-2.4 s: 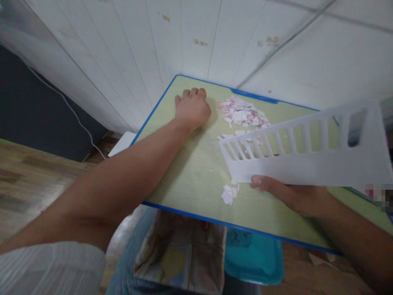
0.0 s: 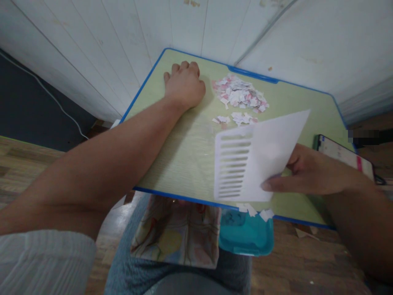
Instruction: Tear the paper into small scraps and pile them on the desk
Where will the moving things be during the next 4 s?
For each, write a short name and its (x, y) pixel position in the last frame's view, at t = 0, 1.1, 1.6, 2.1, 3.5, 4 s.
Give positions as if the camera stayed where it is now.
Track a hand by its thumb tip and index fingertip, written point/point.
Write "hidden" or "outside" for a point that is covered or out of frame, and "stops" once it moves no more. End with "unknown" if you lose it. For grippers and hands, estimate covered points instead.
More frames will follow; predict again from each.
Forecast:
white slotted plastic panel: (255, 158) (254, 174) (338, 84) (323, 100) (315, 105) (322, 100)
clump of white paper scraps: (255, 211) (267, 217) hidden hidden hidden hidden
right hand: (259, 187)/(263, 174) (270, 201)/(261, 195) (292, 129)/(307, 120) (258, 121)/(262, 144) (257, 125)/(264, 147) (264, 125)/(274, 143)

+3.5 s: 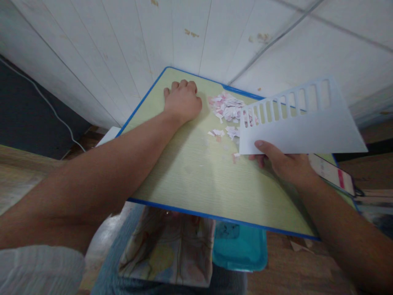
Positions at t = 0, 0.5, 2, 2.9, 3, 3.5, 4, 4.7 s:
white slotted plastic panel: (298, 125) (304, 121) (318, 115) (295, 130) (298, 126) (291, 133) (288, 135) (289, 120)
right hand: (249, 140)/(257, 160) (256, 139)/(265, 156) (271, 142)/(281, 137) (260, 151)/(270, 140) (263, 146)/(272, 134) (263, 150)/(270, 140) (263, 155)/(267, 142) (258, 142)/(257, 159)

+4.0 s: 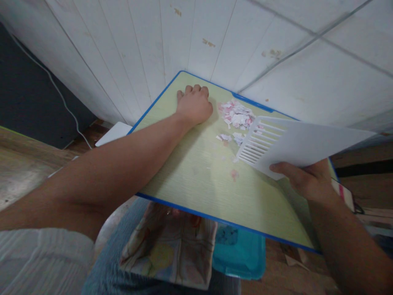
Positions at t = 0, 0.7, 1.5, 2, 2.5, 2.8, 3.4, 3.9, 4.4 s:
white slotted plastic panel: (295, 146) (297, 132) (291, 137) (284, 139) (283, 140) (289, 139) (288, 139) (288, 146) (282, 149)
left hand: (208, 104)/(212, 94) (209, 103)/(212, 94) (222, 126)/(221, 113) (225, 168)/(240, 124) (225, 169)/(240, 127) (225, 169)/(240, 126) (224, 169)/(240, 127) (224, 165)/(240, 127) (228, 103)/(223, 94)
right hand: (268, 163)/(273, 151) (266, 150)/(262, 166) (254, 154)/(258, 176) (248, 156)/(255, 176) (247, 159)/(255, 181) (247, 158)/(259, 181) (248, 158)/(256, 182) (249, 169)/(258, 177) (246, 174)/(260, 187)

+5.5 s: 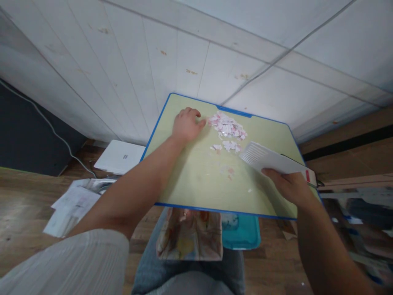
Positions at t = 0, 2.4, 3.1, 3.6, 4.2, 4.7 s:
white slotted plastic panel: (272, 160) (259, 126) (254, 128) (247, 131) (249, 131) (253, 129)
few white paper scraps: hidden (225, 155) (225, 155) (223, 159) (228, 164) (234, 173)
right hand: (261, 169)/(260, 165) (242, 137)/(243, 141) (234, 138)/(239, 151) (231, 142)/(235, 156) (232, 144)/(241, 158) (230, 140)/(235, 151)

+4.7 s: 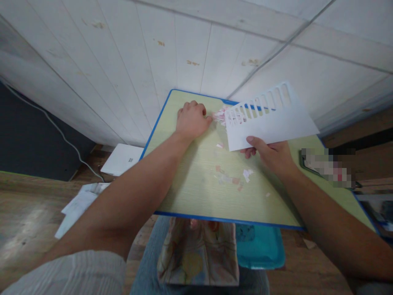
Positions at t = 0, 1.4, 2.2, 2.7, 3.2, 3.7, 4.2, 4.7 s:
white slotted plastic panel: (269, 120) (260, 122) (260, 131) (286, 129) (291, 166) (282, 180) (282, 186) (283, 171)
few white paper scraps: (247, 175) (247, 175) (247, 175) (247, 175) (247, 175) (262, 187) (262, 209) hidden
left hand: (207, 118)/(206, 116) (208, 118)/(208, 116) (208, 118)/(207, 116) (206, 117)/(207, 116) (204, 116)/(202, 114) (184, 134)/(180, 126) (185, 136)/(179, 127) (185, 137)/(179, 129)
right hand: (241, 135)/(247, 149) (235, 142)/(250, 162) (242, 154)/(260, 165) (269, 152)/(274, 154) (280, 173)/(276, 171) (279, 185)/(273, 181) (279, 183)/(274, 177) (286, 175)/(281, 174)

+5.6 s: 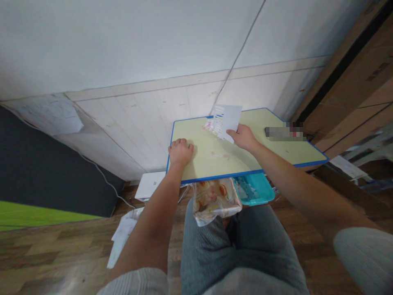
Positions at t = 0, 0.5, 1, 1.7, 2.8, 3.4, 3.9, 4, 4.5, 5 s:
white slotted plastic panel: (225, 122) (214, 139) (221, 168) (216, 158) (233, 156) (227, 177) (232, 173) (232, 165) (228, 167) (233, 157)
right hand: (224, 131)/(226, 131) (219, 144)/(219, 143) (225, 170)/(217, 164) (218, 158)/(213, 157) (240, 161)/(235, 159) (229, 179)/(222, 178) (229, 178)/(227, 177) (231, 175)/(230, 175) (230, 177)/(227, 175) (231, 172)/(231, 169)

